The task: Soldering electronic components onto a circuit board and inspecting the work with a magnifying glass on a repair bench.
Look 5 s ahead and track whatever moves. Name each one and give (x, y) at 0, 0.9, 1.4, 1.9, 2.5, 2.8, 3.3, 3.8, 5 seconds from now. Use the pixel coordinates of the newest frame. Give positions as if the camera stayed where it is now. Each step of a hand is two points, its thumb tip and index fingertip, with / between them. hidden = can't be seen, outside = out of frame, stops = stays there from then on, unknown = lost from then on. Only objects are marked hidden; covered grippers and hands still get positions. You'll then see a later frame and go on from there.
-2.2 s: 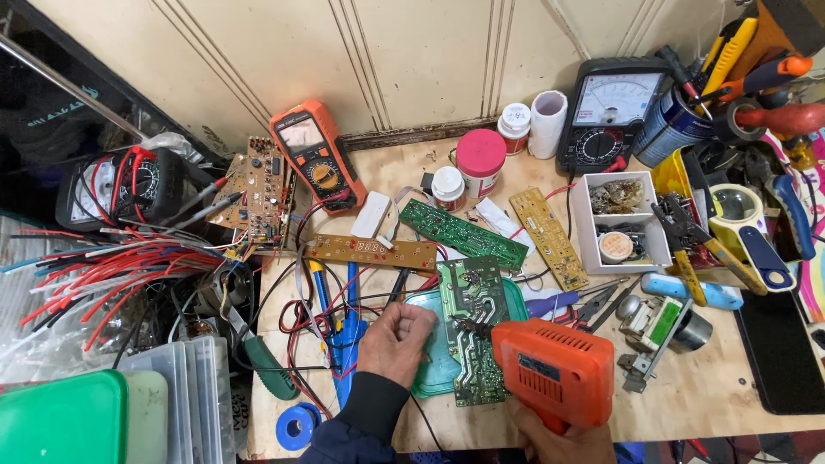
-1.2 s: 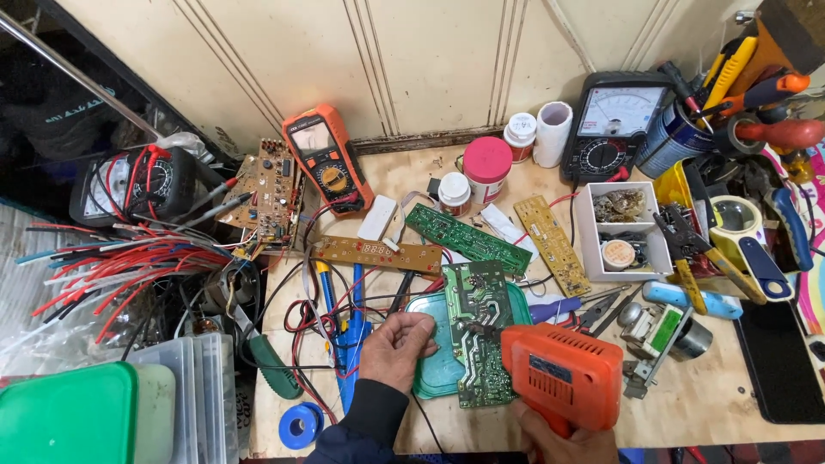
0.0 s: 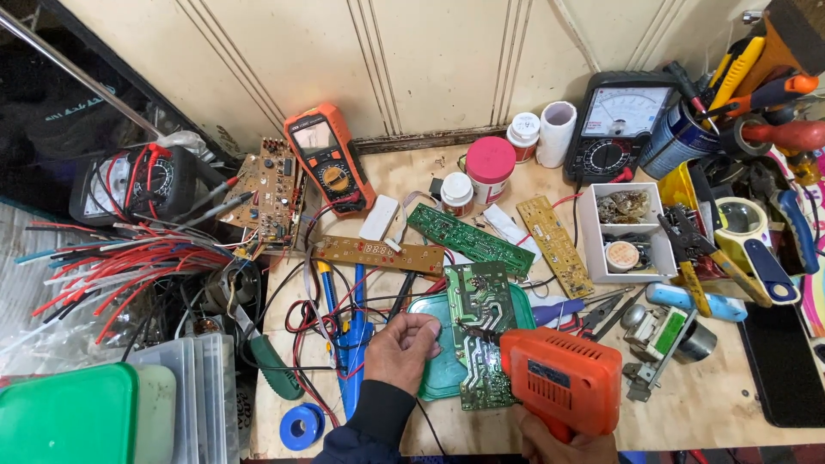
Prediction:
left hand: (434, 331)/(434, 328) (437, 328)/(437, 327) (435, 325)/(435, 323) (423, 324)/(418, 312) (434, 322)/(424, 306) (434, 321)/(425, 305) (438, 321)/(428, 307) (437, 321)/(428, 309) (423, 336)/(422, 316)
right hand: (525, 419)/(539, 388) (523, 417)/(538, 387) (526, 416)/(540, 385) (530, 406)/(538, 389) (522, 409)/(533, 390) (521, 410)/(534, 389) (521, 412)/(534, 390) (524, 412)/(539, 387) (515, 407)/(520, 391)

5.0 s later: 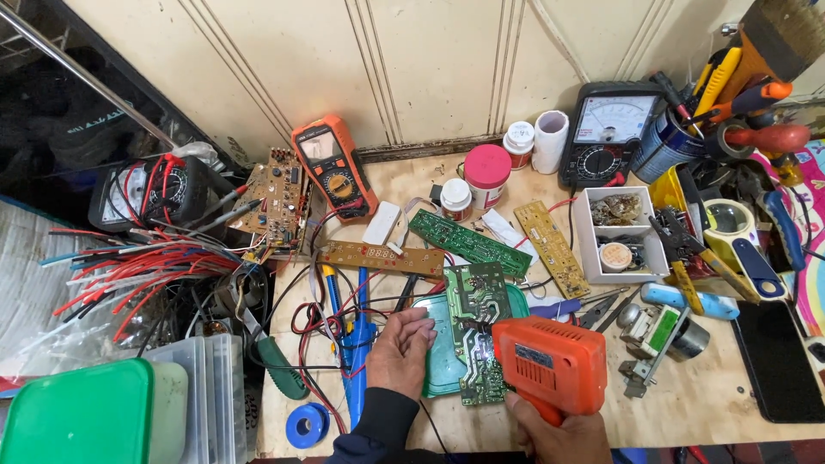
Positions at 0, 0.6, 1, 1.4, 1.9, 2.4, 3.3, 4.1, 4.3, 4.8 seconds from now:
orange soldering gun: (549, 363) (553, 365) (556, 371) (553, 370) (553, 370) (555, 370) (553, 372) (553, 375) (554, 372) (595, 373)
left hand: (426, 334)/(425, 315) (424, 333)/(427, 324) (430, 332)/(431, 324) (430, 334)/(432, 327) (431, 334)/(433, 329) (431, 334)/(432, 328) (433, 335)/(434, 331) (437, 334)/(439, 331) (436, 334)/(438, 329) (398, 323)/(384, 300)
right hand: (515, 402)/(520, 388) (519, 403)/(526, 390) (522, 410)/(531, 393) (518, 408)/(527, 388) (520, 410)/(531, 392) (520, 409)/(530, 392) (518, 411)/(530, 392) (517, 412)/(529, 394) (518, 411)/(528, 395) (548, 403)/(553, 386)

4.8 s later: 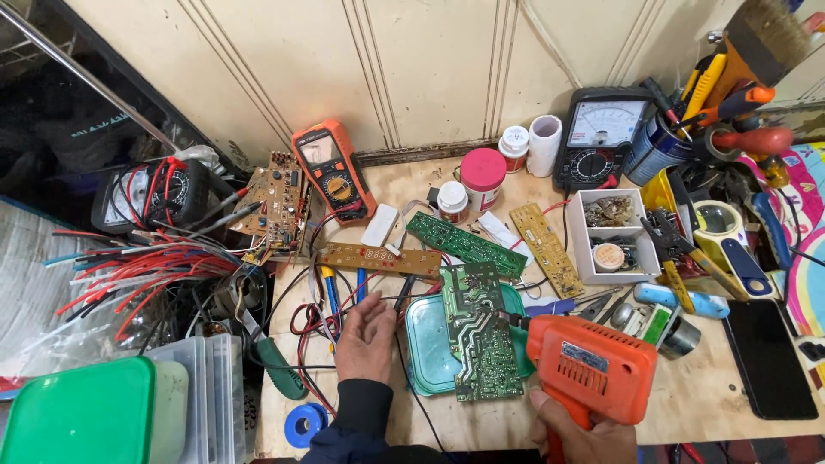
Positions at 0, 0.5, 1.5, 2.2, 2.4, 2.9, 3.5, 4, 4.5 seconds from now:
orange soldering gun: (589, 367) (642, 368) (656, 378) (730, 401) (824, 421) (758, 203) (727, 212) (758, 221) (782, 229)
wide green circuit board with brown component side: (480, 331) (480, 331) (465, 325) (506, 321) (510, 334) (526, 359) (494, 333) (491, 335) (504, 344)
left hand: (395, 320)/(382, 298) (404, 409)/(376, 343) (446, 332)/(423, 328) (479, 338)/(468, 314) (485, 362)/(475, 325) (493, 384)/(481, 346) (485, 376)/(465, 346) (480, 376)/(460, 344) (475, 373)/(465, 339)
right hand: (543, 398)/(547, 380) (580, 389)/(574, 382) (595, 401)/(591, 396) (640, 417)/(629, 404) (685, 419)/(678, 403) (685, 242)/(687, 211) (680, 248)/(678, 225) (713, 258)/(703, 233) (737, 261)/(727, 237)

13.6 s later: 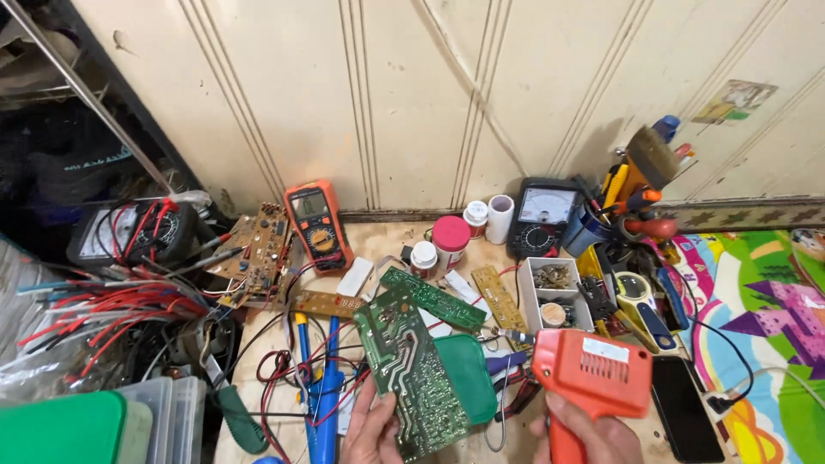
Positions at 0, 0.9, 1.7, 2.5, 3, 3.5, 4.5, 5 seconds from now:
orange soldering gun: (589, 378) (568, 291) stops
wide green circuit board with brown component side: (411, 374) (450, 367) (482, 399) (470, 408) (469, 409) (463, 380) (464, 376) (472, 354)
left hand: (388, 408)/(381, 377) (421, 401)/(412, 373) (443, 433)/(435, 386) (428, 433)/(421, 386) (427, 429)/(416, 385) (465, 429)/(405, 367) (464, 431)/(400, 362) (439, 416)/(412, 389)
right hand: (558, 403)/(549, 401) (554, 302)/(556, 316) (506, 348)/(499, 328) (513, 367)/(506, 343) (509, 367)/(501, 352) (529, 354)/(516, 340) (529, 352)/(515, 337) (551, 346)/(538, 334)

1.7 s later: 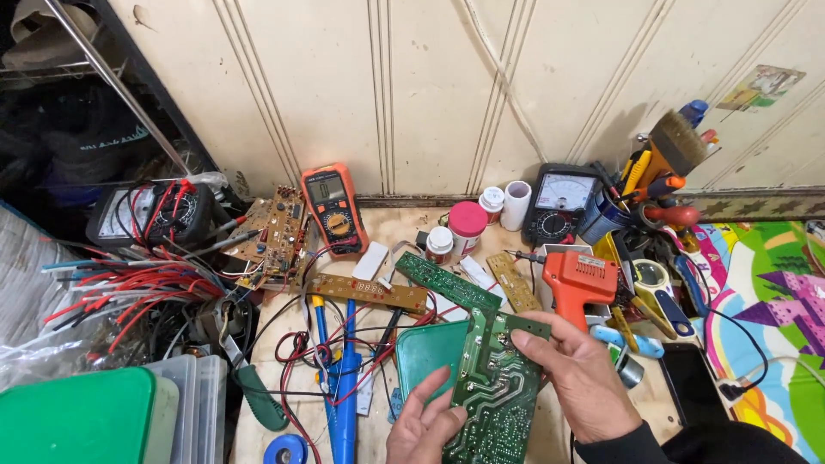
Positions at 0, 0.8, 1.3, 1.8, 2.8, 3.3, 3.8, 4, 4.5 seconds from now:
wide green circuit board with brown component side: (495, 389) (483, 398) (482, 399) (476, 371) (478, 367) (485, 346) (475, 353) (475, 353) (478, 385)
left hand: (455, 422)/(447, 377) (441, 422)/(433, 376) (439, 418)/(428, 375) (478, 419)/(419, 356) (476, 421)/(415, 352) (452, 405)/(423, 379) (423, 395)/(432, 382) (425, 397)/(430, 385) (438, 409)/(421, 369)
right hand: (522, 340)/(514, 320) (528, 359)/(520, 335) (523, 359)/(514, 344) (543, 347)/(529, 333) (544, 344)/(528, 329) (565, 339)/(551, 327) (553, 345)/(543, 333) (552, 346)/(540, 334) (538, 360)/(517, 327)

